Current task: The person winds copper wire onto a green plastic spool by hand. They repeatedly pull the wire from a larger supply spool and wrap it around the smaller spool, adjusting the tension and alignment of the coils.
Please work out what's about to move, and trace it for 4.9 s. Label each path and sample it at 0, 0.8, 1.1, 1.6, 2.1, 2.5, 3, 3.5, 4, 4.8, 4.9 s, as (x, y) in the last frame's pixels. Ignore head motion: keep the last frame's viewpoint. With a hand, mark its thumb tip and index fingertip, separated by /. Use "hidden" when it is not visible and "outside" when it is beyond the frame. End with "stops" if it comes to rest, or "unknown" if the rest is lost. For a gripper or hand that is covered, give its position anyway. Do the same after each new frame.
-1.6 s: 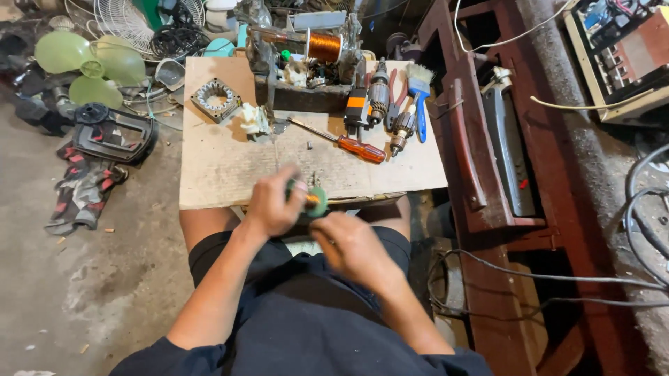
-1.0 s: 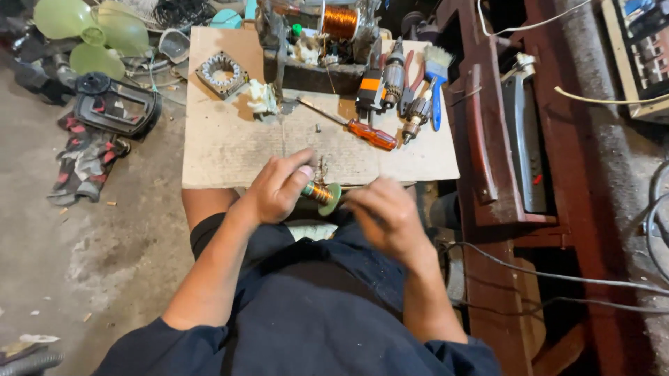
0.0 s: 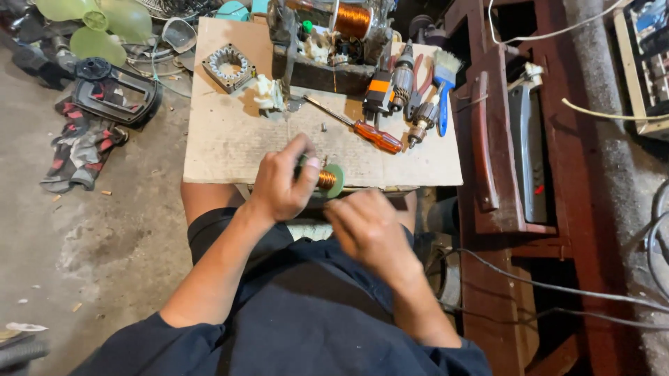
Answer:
small green spool with copper wire: (322, 179) (358, 159) (357, 152) (342, 169) (326, 169) (322, 157) (325, 190) (322, 180) (311, 156) (298, 151) (293, 153)
left hand: (320, 165)/(317, 163) (333, 180)/(326, 137) (339, 170)/(350, 141) (311, 164)/(340, 153) (301, 153)/(324, 158) (321, 164)/(307, 151) (318, 173)/(317, 168) (303, 158)/(320, 166) (301, 151)/(294, 148) (279, 136)/(284, 150) (270, 133)/(283, 147)
right hand: (330, 214)/(327, 209) (359, 170)/(353, 174) (356, 166)/(351, 166) (333, 181)/(334, 178) (331, 182)/(329, 178) (331, 174)/(338, 175) (357, 153)/(354, 157) (333, 176)/(330, 174) (319, 195)/(313, 192) (304, 198)/(301, 196) (313, 189)/(309, 188)

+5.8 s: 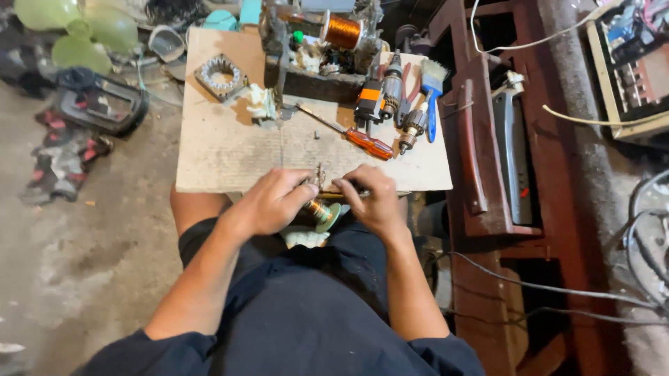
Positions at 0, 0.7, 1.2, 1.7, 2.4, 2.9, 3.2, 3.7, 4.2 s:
small green spool with copper wire: (318, 209) (319, 198) (327, 200) (311, 166) (311, 170) (306, 164) (318, 189) (310, 173) (313, 176)
left hand: (316, 187)/(306, 201) (320, 186)/(303, 192) (322, 183)/(325, 187) (296, 151)/(295, 163) (298, 154)/(297, 170) (301, 156)/(291, 166) (310, 167)/(311, 183) (301, 154)/(295, 173) (310, 166)/(299, 174)
right hand: (338, 180)/(339, 184) (345, 179)/(346, 181) (347, 201)/(341, 199) (328, 211)/(322, 215) (328, 206)/(320, 210) (336, 196)/(336, 198) (327, 195)/(323, 194) (322, 204)/(318, 207) (336, 177)/(343, 183)

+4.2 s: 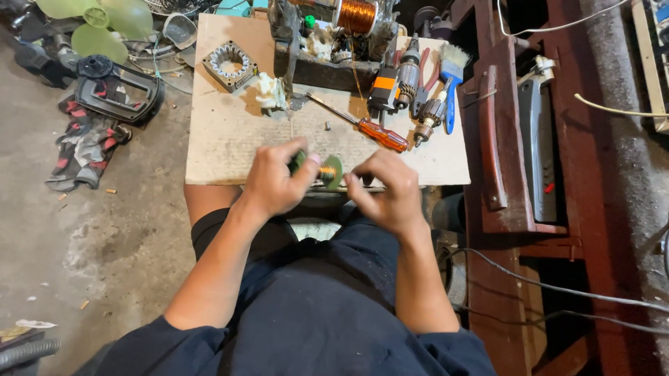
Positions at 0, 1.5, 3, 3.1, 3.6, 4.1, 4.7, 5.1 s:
small green spool with copper wire: (320, 170) (314, 163) (325, 196) (315, 173) (323, 193) (320, 181) (314, 164) (326, 183)
left hand: (318, 160)/(306, 168) (292, 138)/(298, 163) (319, 174)/(330, 178) (313, 165)/(306, 163) (317, 173)/(315, 184) (306, 156)/(313, 172) (299, 144)/(300, 166) (322, 167)/(309, 178)
right hand: (344, 172)/(351, 179) (323, 189)/(324, 202) (339, 166)/(338, 166) (342, 167)/(344, 168) (352, 159)/(342, 158) (331, 192)/(324, 192) (325, 206)/(315, 207) (351, 158)/(348, 165)

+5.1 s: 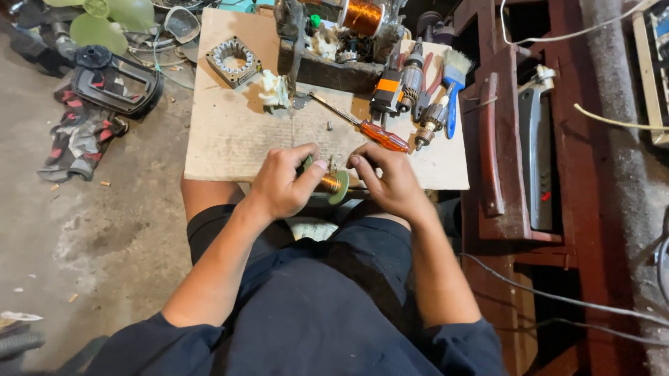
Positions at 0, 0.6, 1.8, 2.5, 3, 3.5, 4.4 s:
small green spool with copper wire: (327, 181) (324, 170) (323, 178) (315, 182) (310, 161) (321, 184) (312, 175)
left hand: (324, 165)/(311, 176) (306, 144)/(310, 167) (317, 157)/(304, 176) (305, 152)/(311, 174) (297, 143)/(290, 163) (315, 158)/(305, 179) (296, 147)/(300, 168)
right hand: (353, 157)/(350, 164) (332, 194)/(326, 202) (353, 146)/(347, 150) (328, 170)/(322, 170) (320, 202)/(320, 202) (345, 148)/(336, 155) (330, 170)/(323, 175)

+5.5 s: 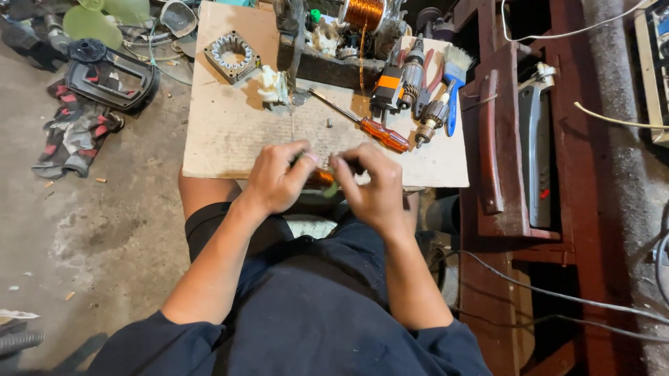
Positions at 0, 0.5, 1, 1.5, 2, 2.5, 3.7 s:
left hand: (314, 157)/(306, 173) (291, 151)/(300, 167) (314, 160)/(300, 168) (294, 150)/(295, 167) (307, 166)/(303, 178) (315, 170)/(301, 176) (298, 158)/(303, 174)
right hand: (332, 159)/(337, 162) (315, 185)/(312, 188) (327, 166)/(328, 168) (318, 196)/(314, 192) (333, 153)/(333, 153) (328, 169)/(330, 168) (328, 185)/(321, 191)

